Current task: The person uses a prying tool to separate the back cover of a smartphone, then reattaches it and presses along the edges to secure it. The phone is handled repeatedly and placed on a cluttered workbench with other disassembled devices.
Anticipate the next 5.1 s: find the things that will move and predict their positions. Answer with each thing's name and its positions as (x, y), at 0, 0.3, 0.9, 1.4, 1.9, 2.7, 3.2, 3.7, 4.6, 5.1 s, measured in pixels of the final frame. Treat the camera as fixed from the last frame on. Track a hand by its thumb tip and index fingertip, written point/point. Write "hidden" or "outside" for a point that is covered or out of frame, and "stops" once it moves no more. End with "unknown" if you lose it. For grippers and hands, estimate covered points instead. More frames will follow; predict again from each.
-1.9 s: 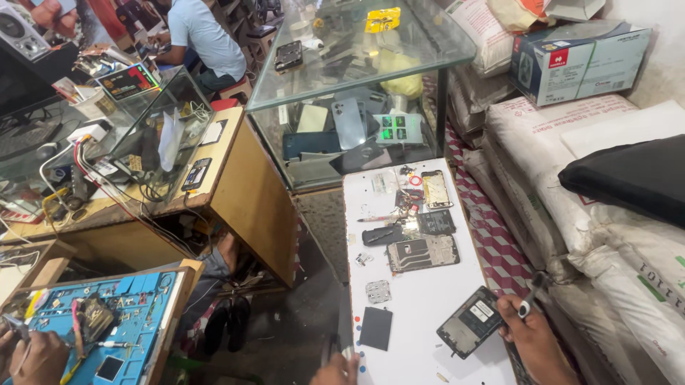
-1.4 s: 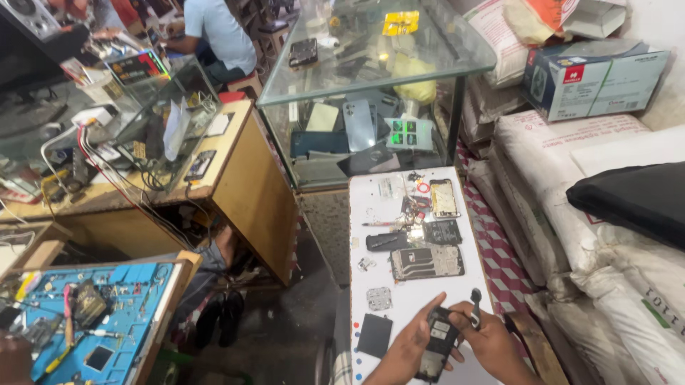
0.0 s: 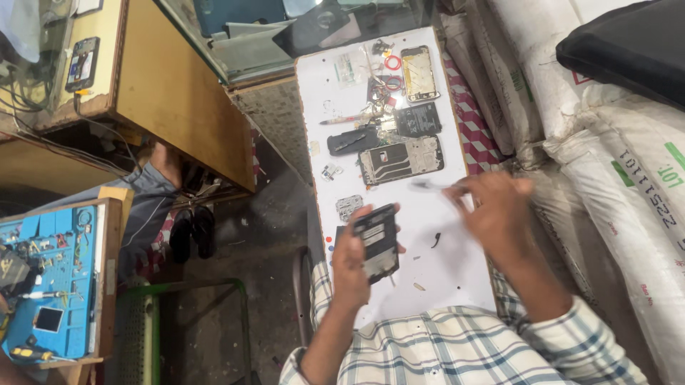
black smartphone without back cover: (377, 244) (354, 235) (382, 248) (354, 253) (368, 254) (366, 258) (367, 254) (373, 254) (366, 247) (375, 253)
dark toothbrush-like tool: (444, 189) (458, 203) (403, 221) (478, 185) (402, 218) (480, 201) (407, 222) (416, 226) (390, 261) (397, 246)
left hand: (352, 238)/(371, 203) (323, 226)/(339, 187) (361, 242)/(380, 208) (326, 254)/(347, 212) (340, 245)/(363, 211) (335, 248)/(360, 214) (336, 240)/(358, 208) (341, 239)/(366, 209) (317, 232)/(377, 200) (326, 235)/(387, 211)
right hand: (448, 193)/(456, 190) (452, 209)/(461, 204) (400, 227)/(417, 215) (462, 191)/(482, 194) (403, 227)/(423, 218) (472, 207)/(482, 205) (421, 236)/(400, 213) (417, 243)/(394, 233) (411, 253)/(381, 245) (421, 247)/(389, 237)

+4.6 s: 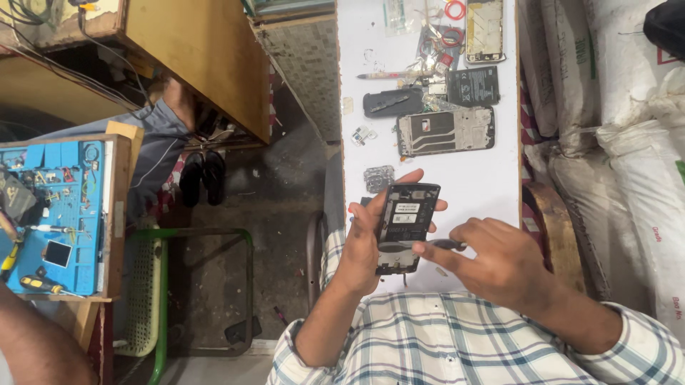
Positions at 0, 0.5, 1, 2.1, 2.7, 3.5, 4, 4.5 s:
black smartphone without back cover: (405, 228) (413, 236) (413, 230) (380, 214) (407, 225) (424, 242) (425, 244) (417, 244)
dark toothbrush-like tool: (428, 246) (438, 230) (440, 262) (457, 246) (472, 208) (468, 219) (459, 226) (471, 219)
left hand: (353, 207)/(419, 174) (363, 211)/(429, 188) (370, 205)/(423, 180) (337, 204)/(367, 162) (374, 199)/(405, 176) (395, 215)/(426, 199) (397, 229)/(421, 202) (394, 231)/(418, 205)
right hand: (452, 239)/(422, 227) (463, 233)/(432, 220) (450, 253)/(425, 240) (452, 255)/(431, 242) (477, 225)/(455, 216) (483, 236)/(463, 215) (474, 235)/(460, 216) (468, 235)/(452, 218)

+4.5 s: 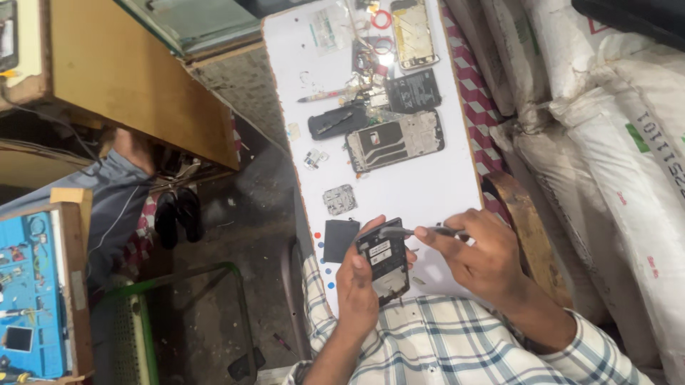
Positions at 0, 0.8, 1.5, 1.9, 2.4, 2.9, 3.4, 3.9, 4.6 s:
black smartphone without back cover: (385, 263) (394, 270) (403, 274) (410, 275) (397, 277) (352, 268) (374, 273) (383, 267) (384, 263)
dark toothbrush-like tool: (430, 232) (447, 236) (443, 247) (437, 251) (445, 249) (481, 213) (413, 249) (419, 249) (435, 233)
left hand: (357, 257)/(384, 223) (373, 261)/(392, 224) (384, 266)/(407, 232) (392, 271)/(408, 233) (380, 288)/(401, 241) (307, 259)/(339, 214) (358, 294)/(380, 229) (346, 268)/(392, 235) (349, 266)/(396, 237)
right hand: (433, 247)/(410, 235) (449, 252)/(434, 233) (444, 257)/(429, 247) (449, 258)/(431, 249) (449, 261)/(432, 252) (484, 224)/(478, 211) (417, 261)/(402, 246) (428, 259)/(416, 241) (435, 255)/(414, 235)

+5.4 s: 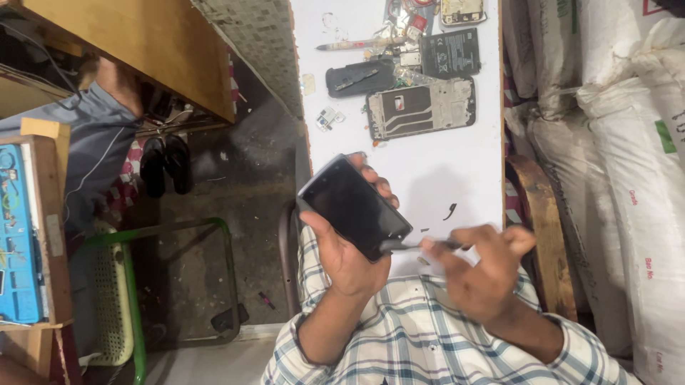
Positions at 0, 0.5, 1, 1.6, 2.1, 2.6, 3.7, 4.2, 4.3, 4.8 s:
black smartphone without back cover: (354, 207) (355, 211) (355, 216) (348, 225) (346, 224) (347, 226) (366, 227) (368, 222) (370, 225) (373, 221)
dark toothbrush-like tool: (432, 245) (440, 250) (450, 240) (445, 250) (443, 252) (443, 254) (454, 252) (440, 268) (453, 254) (458, 248)
left hand: (297, 215)/(355, 159) (298, 222)/(344, 163) (301, 223)/(340, 169) (298, 243)/(333, 177) (294, 252)/(333, 179) (295, 252)/(335, 180) (304, 242)/(354, 181) (311, 237)/(363, 178) (313, 237)/(362, 179) (318, 228)/(364, 173)
right hand: (449, 251)/(424, 241) (459, 252)/(436, 241) (468, 250)/(440, 236) (470, 252)/(438, 239) (465, 254)/(437, 240) (468, 255)/(439, 242) (474, 251)/(455, 239) (452, 268)/(441, 257) (454, 264)/(442, 254) (463, 256)/(447, 246)

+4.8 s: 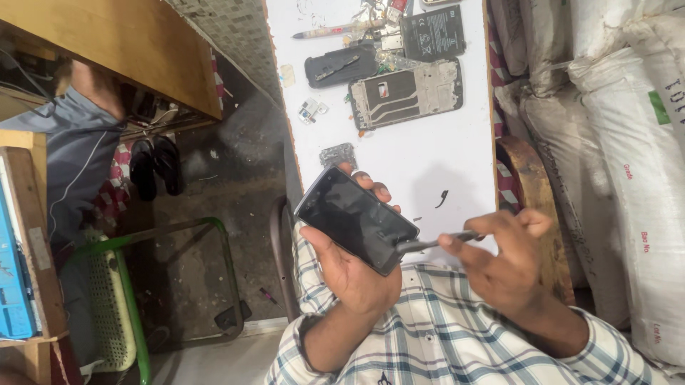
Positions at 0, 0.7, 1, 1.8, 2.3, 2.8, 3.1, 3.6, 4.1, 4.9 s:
black smartphone without back cover: (356, 219) (359, 236) (358, 238) (351, 233) (348, 229) (366, 236) (372, 230) (380, 220) (393, 217) (382, 210)
dark toothbrush-like tool: (446, 241) (458, 250) (457, 251) (469, 244) (444, 255) (482, 211) (437, 228) (437, 218) (437, 214) (468, 195)
left hand: (299, 230)/(345, 170) (305, 273)/(356, 188) (305, 282)/(356, 193) (294, 268)/(341, 188) (292, 258)/(333, 182) (308, 241)/(347, 185) (317, 228)/(358, 179) (323, 221)/(371, 170) (341, 213)/(393, 172) (342, 199)/(385, 179)
right hand: (452, 248)/(434, 240) (480, 250)/(446, 245) (481, 253)/(447, 245) (476, 251)/(457, 242) (467, 264)/(442, 249) (482, 238)/(470, 222) (443, 242)/(433, 231) (440, 221)/(440, 212) (440, 217)/(440, 212) (477, 203)/(464, 177)

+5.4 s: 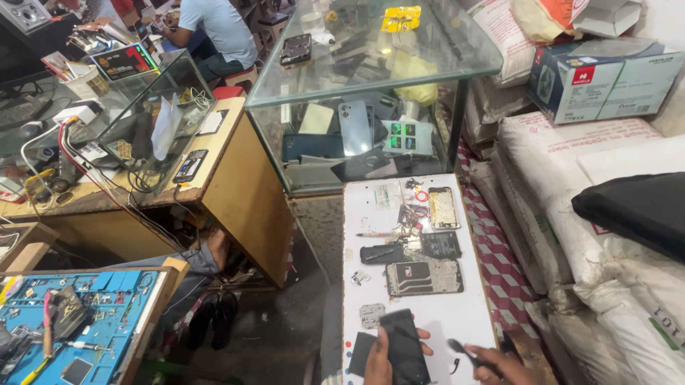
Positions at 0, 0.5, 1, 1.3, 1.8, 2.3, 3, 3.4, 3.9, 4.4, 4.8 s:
black smartphone without back cover: (405, 348) (406, 350) (406, 352) (407, 347) (405, 344) (403, 329) (395, 316) (392, 318) (393, 318) (407, 333) (404, 325)
dark toothbrush-like tool: (476, 360) (431, 381) (433, 379) (435, 373) (438, 374) (437, 364) (437, 348) (436, 355) (435, 360) (447, 351) (440, 364)
left hand: (376, 325)/(408, 320) (372, 327)/(408, 317) (375, 327)/(408, 315) (372, 324)/(407, 309) (371, 323)/(405, 309) (383, 319)/(406, 305) (372, 308)/(399, 295) (357, 310)/(397, 296) (358, 309)/(400, 296) (372, 323)/(417, 310) (371, 317)/(409, 299)
right hand: (476, 363)/(470, 351) outside/(436, 376) outside/(435, 373) outside/(434, 368) (447, 384)/(433, 368) (451, 375)/(435, 357) (451, 358)/(437, 341) (442, 366)/(424, 352) (444, 367)/(429, 354) (451, 367)/(442, 354) (450, 372)/(443, 358)

